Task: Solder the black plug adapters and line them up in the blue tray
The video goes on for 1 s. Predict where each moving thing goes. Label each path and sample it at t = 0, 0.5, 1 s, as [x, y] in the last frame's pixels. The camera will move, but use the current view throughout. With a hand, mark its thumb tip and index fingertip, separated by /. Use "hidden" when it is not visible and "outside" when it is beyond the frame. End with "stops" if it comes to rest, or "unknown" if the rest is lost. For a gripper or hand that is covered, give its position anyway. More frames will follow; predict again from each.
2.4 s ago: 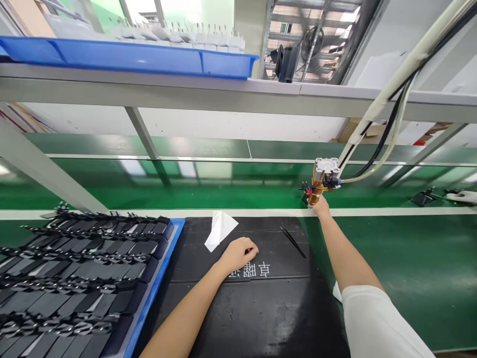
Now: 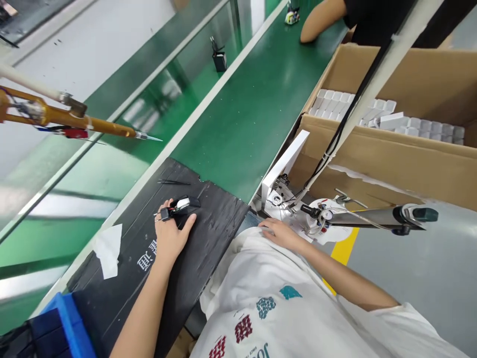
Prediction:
black plug adapter: [174, 208] [194, 211] [186, 208]
left hand: [194, 214]/[174, 200] [199, 222]/[182, 204] [199, 220]/[173, 201]

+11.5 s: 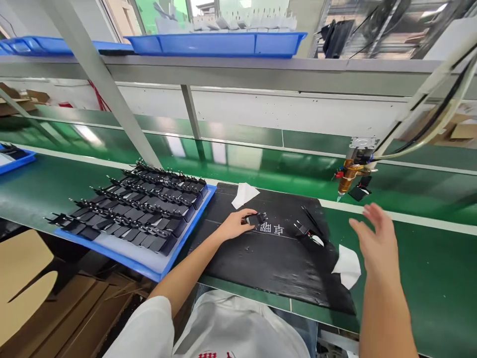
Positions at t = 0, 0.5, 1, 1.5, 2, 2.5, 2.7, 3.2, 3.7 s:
black plug adapter: [256, 219] [251, 217] [245, 213] [241, 213] [239, 213] [234, 210] [233, 210] [234, 212] [239, 210]
gold pneumatic dispenser tool: [353, 167] [326, 163] [286, 182] [280, 187] [272, 186] [257, 190] [256, 189] [277, 182] [293, 180]
left hand: [254, 227]/[258, 214] [251, 222]/[256, 217] [255, 225]/[252, 219] [255, 223]/[252, 212] [254, 222]/[250, 212] [253, 220]/[249, 209] [252, 220]/[249, 209] [247, 219]/[245, 214] [240, 219]/[245, 203]
right hand: [346, 217]/[361, 210] [296, 183]/[309, 174] [254, 203]/[266, 183] [253, 200]/[264, 182] [245, 204]/[257, 181] [233, 204]/[242, 182] [232, 205]/[242, 180] [256, 199]/[260, 180] [271, 198]/[275, 185]

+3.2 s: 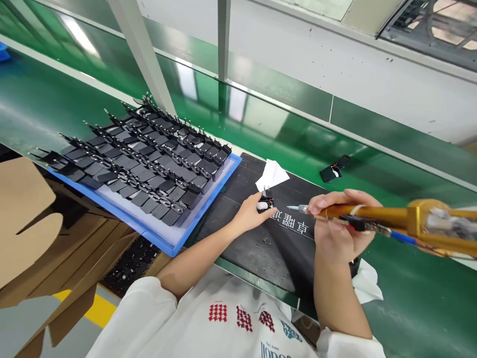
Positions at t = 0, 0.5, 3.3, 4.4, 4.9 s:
black plug adapter: [265, 202] [266, 201] [125, 213] [66, 185] hidden
black plug adapter: [334, 169] [334, 169] [334, 169] [334, 169] [238, 114]
gold pneumatic dispenser tool: [414, 223] [437, 223] hidden hidden [415, 197]
left hand: [272, 208]/[269, 200] [264, 206]/[274, 189] [101, 203]/[124, 192] [102, 194]/[63, 176] [243, 122]/[228, 98]
right hand: [329, 218]/[350, 194] [342, 215]/[354, 197] unknown

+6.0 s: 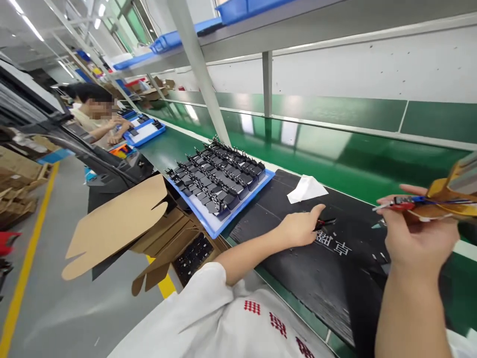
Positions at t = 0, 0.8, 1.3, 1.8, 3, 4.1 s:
black plug adapter: [322, 224] [301, 229] [306, 229] [309, 232] [307, 232] [305, 228]
gold pneumatic dispenser tool: [443, 197] [432, 214] [411, 236] [420, 238] [398, 241] [436, 250]
left hand: [315, 231]/[325, 204] [303, 242]/[301, 222] [309, 239]/[309, 223] [309, 241]/[309, 225] [308, 241]/[306, 227] [306, 234]/[307, 222]
right hand: [378, 202]/[399, 189] [347, 219]/[358, 202] [307, 233]/[338, 205] [316, 223]/[338, 208] [307, 237]/[330, 214] [344, 243]/[364, 220]

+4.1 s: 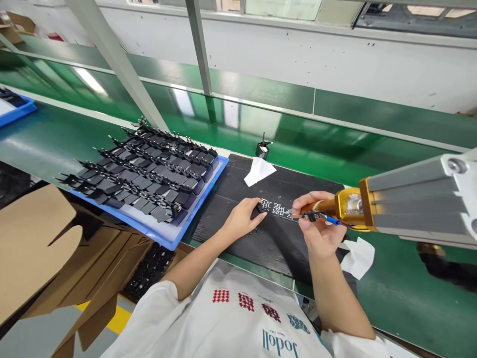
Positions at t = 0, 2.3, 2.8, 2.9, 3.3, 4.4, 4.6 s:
black plug adapter: [262, 207] [107, 206] hidden hidden hidden hidden hidden
black plug adapter: [262, 149] [262, 149] [262, 149] [262, 149] [198, 126] [272, 210] [271, 209]
gold pneumatic dispenser tool: [358, 207] hidden [317, 202] [328, 199] [370, 206] [374, 203] [370, 201]
left hand: [264, 212]/[263, 201] [125, 212]/[90, 199] [130, 194]/[91, 170] [173, 141]/[158, 114] [216, 120]/[206, 110] [274, 227]/[283, 198] [276, 224]/[275, 198]

